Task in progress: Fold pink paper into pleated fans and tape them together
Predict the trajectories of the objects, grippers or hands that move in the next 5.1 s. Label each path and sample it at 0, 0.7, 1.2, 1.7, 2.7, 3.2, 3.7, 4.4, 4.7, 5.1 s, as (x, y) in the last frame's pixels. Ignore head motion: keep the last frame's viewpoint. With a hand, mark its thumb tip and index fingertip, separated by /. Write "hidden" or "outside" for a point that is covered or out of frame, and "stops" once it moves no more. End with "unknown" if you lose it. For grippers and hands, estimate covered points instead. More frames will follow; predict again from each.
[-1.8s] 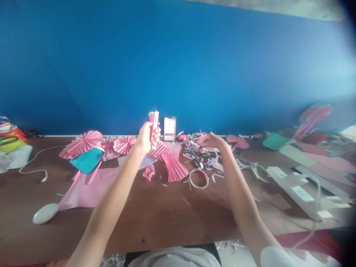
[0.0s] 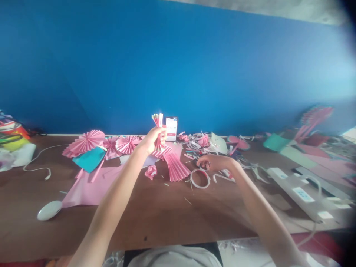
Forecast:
folded pink pleated paper bundle: (159, 130) (159, 131) (162, 136) (174, 136) (174, 137) (172, 137) (173, 134) (171, 130) (171, 128) (168, 141)
white tape roll: (200, 179) (207, 180) (205, 173) (197, 158) (200, 140) (209, 138) (201, 143) (195, 142) (182, 130) (163, 120)
left hand: (167, 130)/(166, 130) (159, 118)/(171, 127) (168, 130)/(170, 128) (182, 142)/(178, 140) (184, 141)/(177, 146) (181, 140)/(177, 143) (180, 136)/(180, 140) unknown
right hand: (210, 171)/(198, 167) (208, 171)/(204, 170) (204, 166)/(198, 166) (192, 147)/(187, 148) (198, 130)/(196, 130) (212, 126)/(209, 126) (197, 136)/(193, 137) (192, 135)/(189, 133) (199, 121)/(191, 123) (187, 173)/(181, 169)

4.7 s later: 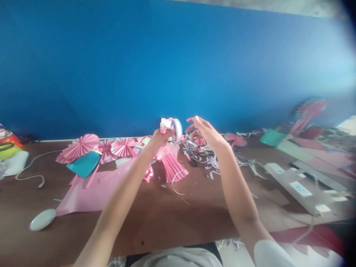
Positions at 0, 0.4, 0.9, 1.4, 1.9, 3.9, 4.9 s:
folded pink pleated paper bundle: (165, 128) (162, 142) (158, 145) (161, 148) (163, 149) (165, 154) (166, 153)
white tape roll: (176, 130) (155, 120) (157, 125) (162, 133) (164, 133) (169, 129) (174, 135)
thin white paper strip: (172, 185) (172, 185) (184, 145) hidden hidden hidden hidden
left hand: (175, 133)/(174, 134) (166, 124)/(168, 127) (167, 128)/(168, 130) (173, 133)/(170, 133) (174, 132)/(172, 133) (174, 137)/(172, 141) (173, 137)/(170, 142)
right hand: (192, 120)/(185, 123) (183, 173)/(178, 169) (192, 147)/(190, 148) (175, 137)/(174, 139) (177, 137)/(177, 140) (179, 133)/(172, 132) (178, 137)/(175, 137)

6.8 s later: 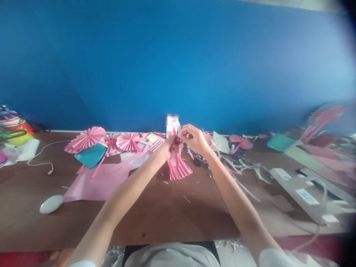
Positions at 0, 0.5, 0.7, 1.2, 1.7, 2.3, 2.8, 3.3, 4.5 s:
folded pink pleated paper bundle: (174, 147) (173, 148) (174, 147) (171, 141) (175, 133) (168, 124) (168, 125) hidden (173, 129)
white tape roll: (176, 130) (176, 127) (176, 127) (179, 126) (186, 130) (183, 138) stops
left hand: (180, 136)/(178, 139) (181, 132)/(179, 137) (181, 131)/(178, 137) (178, 129)/(175, 138) (184, 135)/(183, 133) (178, 123)/(176, 128) (168, 117)/(169, 130) unknown
right hand: (182, 136)/(180, 136) (183, 137)/(179, 131) (183, 135)/(179, 126) (183, 134)/(187, 134) (184, 135)/(183, 125) (180, 132)/(181, 138) (186, 125)/(182, 131) (182, 127)/(181, 134) (177, 130)/(177, 136)

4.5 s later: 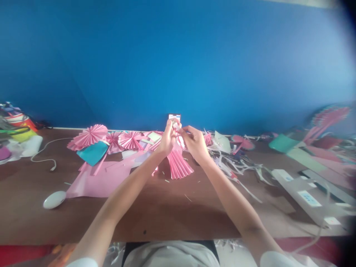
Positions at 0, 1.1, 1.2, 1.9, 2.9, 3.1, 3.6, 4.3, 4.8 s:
folded pink pleated paper bundle: (175, 128) (176, 128) (176, 128) (166, 125) (164, 122) stops
white tape roll: (185, 139) (185, 142) (185, 142) (189, 146) stops
left hand: (175, 126)/(179, 121) (180, 124)/(182, 124) (179, 123)/(181, 123) (156, 110)/(158, 108) (152, 108)/(152, 106) (150, 107)/(150, 106) (150, 107)/(149, 106) (150, 106)/(151, 105) (151, 108)/(152, 103)
right hand: (179, 129)/(179, 135) (180, 130)/(178, 135) (179, 130)/(177, 135) (181, 136)/(177, 134) stops

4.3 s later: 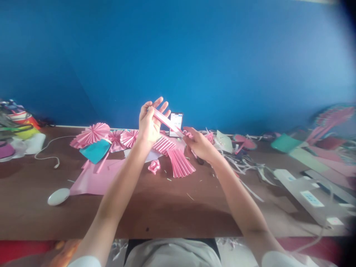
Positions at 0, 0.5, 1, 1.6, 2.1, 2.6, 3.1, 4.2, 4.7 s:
folded pink pleated paper bundle: (166, 121) (167, 121) (167, 127) (166, 123) (166, 115) (167, 115) (173, 115) (189, 133) (187, 136)
left hand: (154, 105)/(155, 103) (154, 106)/(156, 101) (155, 110)/(159, 102) (153, 106)/(155, 101) (178, 115)/(184, 118) (178, 117)/(181, 125) (188, 135)/(187, 129) (178, 137)/(181, 137) (178, 140)/(178, 141)
right hand: (185, 138)/(181, 130) (185, 137)/(180, 128) (183, 142)/(178, 126) (183, 139)/(178, 134) (186, 133)/(183, 129) (187, 132)/(186, 133) (189, 132)/(188, 135) (186, 137)/(191, 140) (187, 139)/(188, 142)

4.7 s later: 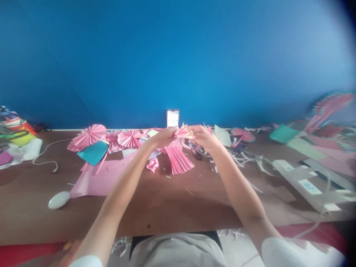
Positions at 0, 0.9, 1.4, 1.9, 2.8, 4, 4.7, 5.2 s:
folded pink pleated paper bundle: (184, 133) (164, 119) (174, 122) (171, 119) (164, 113) (162, 110) (164, 111) (160, 115)
left hand: (175, 137)/(175, 138) (181, 133)/(180, 131) (179, 136)/(175, 139) unknown
right hand: (183, 135)/(185, 138) (185, 129)/(184, 131) (184, 131)/(183, 133) (182, 132)/(184, 135) (186, 127)/(184, 127) (181, 125)/(180, 132) (183, 128)/(181, 133) (182, 128)/(180, 129)

